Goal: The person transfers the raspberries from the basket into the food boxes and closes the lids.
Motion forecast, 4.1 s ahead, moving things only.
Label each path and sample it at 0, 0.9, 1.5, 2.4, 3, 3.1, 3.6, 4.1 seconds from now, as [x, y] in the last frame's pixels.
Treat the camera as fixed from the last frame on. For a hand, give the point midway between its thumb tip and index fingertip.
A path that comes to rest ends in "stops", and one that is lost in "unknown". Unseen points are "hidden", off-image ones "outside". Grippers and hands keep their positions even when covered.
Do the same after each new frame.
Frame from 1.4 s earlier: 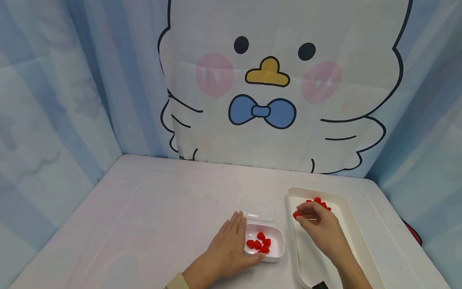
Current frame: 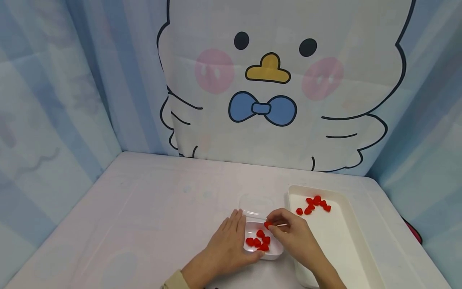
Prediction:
red raspberry: [268, 225] [253, 233] stops
right hand: [268, 222] [259, 229] [266, 224] [300, 207] [307, 202] [306, 203] [299, 206] [297, 208]

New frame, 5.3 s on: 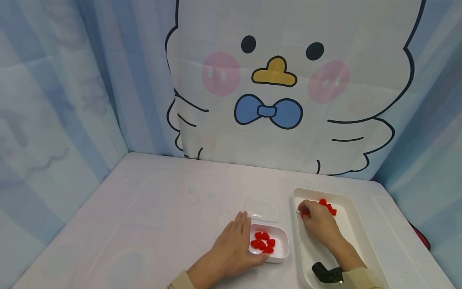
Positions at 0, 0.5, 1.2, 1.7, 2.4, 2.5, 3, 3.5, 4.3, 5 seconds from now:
red raspberry: [303, 215] [303, 215] [302, 214] [296, 213] [283, 220] [280, 223] [268, 231] [265, 239] stops
right hand: [301, 213] [301, 211] [301, 208] [296, 208] [281, 217] [278, 219] [266, 228] [263, 234] [271, 227] [293, 211]

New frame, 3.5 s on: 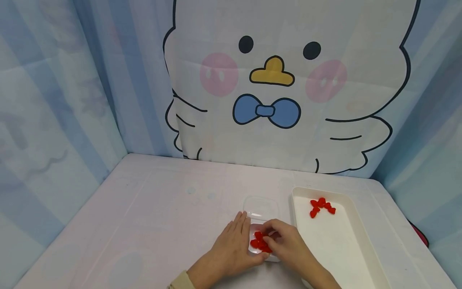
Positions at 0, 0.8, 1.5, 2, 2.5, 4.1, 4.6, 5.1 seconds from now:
right hand: [263, 233] [271, 226] [292, 210] [303, 207] [311, 206] [312, 215] stops

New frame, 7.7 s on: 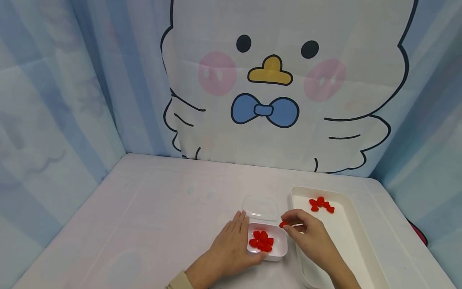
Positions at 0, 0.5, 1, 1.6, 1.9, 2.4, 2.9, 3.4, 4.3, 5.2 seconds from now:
red raspberry: [282, 225] [277, 233] [276, 250] stops
right hand: [283, 220] [278, 229] [275, 235] [280, 226] [291, 219] [307, 210] [316, 206] [322, 204] [330, 204] [332, 205]

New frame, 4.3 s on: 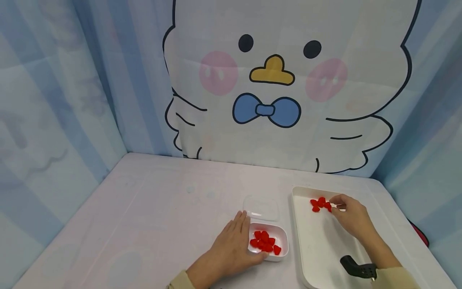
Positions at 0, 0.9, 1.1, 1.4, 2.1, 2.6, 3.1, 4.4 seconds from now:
red raspberry: [331, 210] [331, 211] [330, 211] [330, 212] [330, 213] [328, 209] [321, 208] [293, 219]
right hand: [332, 205] [334, 206] [333, 206] [332, 207] [332, 209] [329, 205] [322, 204] [295, 212]

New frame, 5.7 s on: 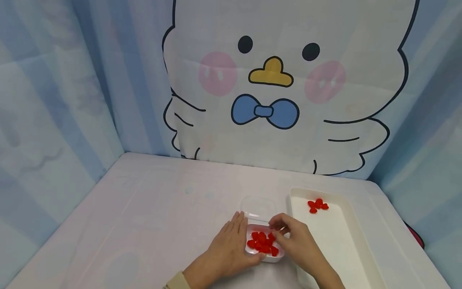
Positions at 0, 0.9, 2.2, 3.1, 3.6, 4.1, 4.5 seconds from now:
right hand: [271, 227] [273, 224] [303, 210] [316, 207] [315, 207] stops

